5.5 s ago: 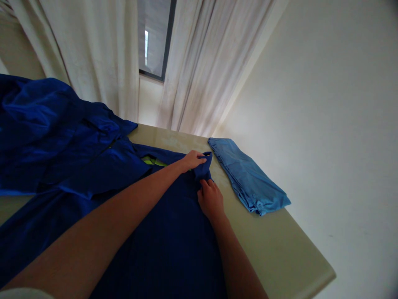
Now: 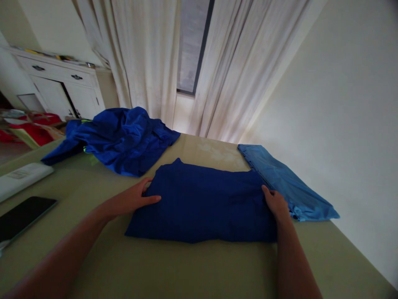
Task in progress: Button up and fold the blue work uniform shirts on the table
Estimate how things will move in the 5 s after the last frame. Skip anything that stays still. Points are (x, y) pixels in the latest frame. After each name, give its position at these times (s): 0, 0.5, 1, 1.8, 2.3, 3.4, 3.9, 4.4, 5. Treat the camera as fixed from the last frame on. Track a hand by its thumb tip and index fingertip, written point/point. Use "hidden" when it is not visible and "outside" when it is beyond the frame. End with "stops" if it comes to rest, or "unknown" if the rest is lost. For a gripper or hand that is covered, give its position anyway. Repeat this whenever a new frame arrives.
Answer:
dark blue work shirt: (206, 203) (196, 214) (197, 210) (201, 210) (202, 210) (195, 210) (196, 213) (198, 217) (195, 216)
left hand: (160, 194)/(159, 180) (151, 183)/(148, 177) (165, 166)/(162, 156) (195, 206)/(196, 189) (176, 208)/(182, 190) (116, 231)/(114, 217) unknown
right hand: (263, 188)/(267, 194) (252, 193)/(255, 199) (258, 192)/(260, 190) (216, 191)/(215, 178) (239, 218)/(247, 201) (287, 240)/(288, 244) (287, 237)/(285, 233) (264, 198)/(265, 204) (255, 188)/(257, 190)

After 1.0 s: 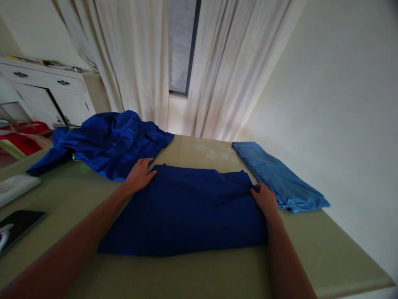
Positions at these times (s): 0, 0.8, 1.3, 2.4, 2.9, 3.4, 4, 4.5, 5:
dark blue work shirt: (194, 210) (196, 210) (198, 212) (191, 214) (193, 213) (194, 219) (192, 217) (197, 219) (217, 276)
left hand: (158, 169)/(155, 159) (190, 207)/(191, 190) (171, 210)/(176, 192) (109, 239)/(107, 225) unknown
right hand: (252, 187)/(255, 185) (210, 189)/(209, 176) (235, 214)/(242, 197) (280, 231)/(281, 236) (280, 229)/(278, 225) (258, 193)/(259, 198) (249, 184)/(251, 186) (233, 195)/(226, 178) (285, 255)/(276, 240)

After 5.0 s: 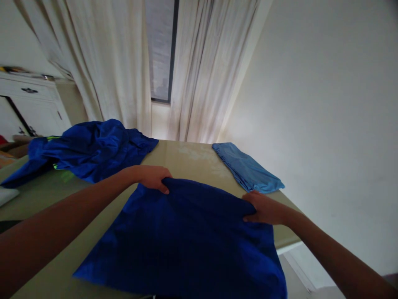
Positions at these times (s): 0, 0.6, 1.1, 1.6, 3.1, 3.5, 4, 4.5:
dark blue work shirt: (196, 241) (272, 168) (249, 168) stops
blue work shirt with reflective stripes: (96, 150) (96, 150) (96, 150) (105, 152) (181, 220) (180, 218) (178, 222) (177, 183)
crumpled blue work shirt with reflective stripes: hidden hidden hidden hidden (114, 145) (82, 147) (88, 162) (88, 162)
right hand: (245, 220)/(240, 212) (254, 130)/(248, 127) (220, 172)/(221, 169) (214, 181)/(215, 175) (222, 196)/(224, 199) (222, 196)/(223, 199) (216, 197)/(218, 196) (256, 127)/(260, 135)

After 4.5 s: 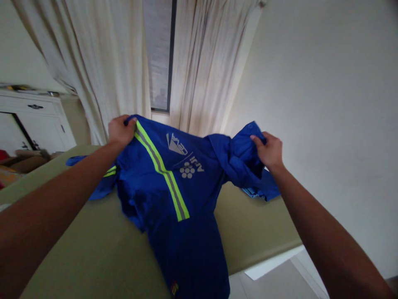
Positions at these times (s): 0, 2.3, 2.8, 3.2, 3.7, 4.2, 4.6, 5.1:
blue work shirt with reflective stripes: (180, 191) hidden hidden (161, 224) (155, 211) (221, 220) (216, 233) (166, 232)

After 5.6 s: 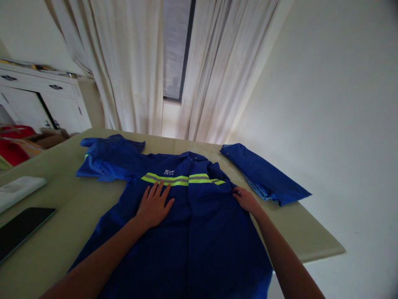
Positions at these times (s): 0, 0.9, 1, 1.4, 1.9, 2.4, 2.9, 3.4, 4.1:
blue work shirt with reflective stripes: (185, 228) (185, 232) (182, 230) (182, 225) (179, 220) (183, 223) (180, 218) (182, 215) (182, 213)
left hand: (171, 199)/(169, 186) (186, 183)/(187, 175) (187, 180)/(186, 173) (184, 175)/(187, 170) (183, 167)/(184, 163) (186, 188)/(187, 180) (177, 178)/(183, 176) (186, 190)/(188, 189) (186, 189)/(186, 190)
right hand: (234, 193)/(231, 191) (202, 184)/(200, 182) (205, 182)/(203, 181) (184, 187)/(189, 182) (188, 186)/(189, 185) (193, 177)/(193, 175) (189, 192)/(189, 187) (191, 187)/(189, 186) (190, 190)/(191, 190)

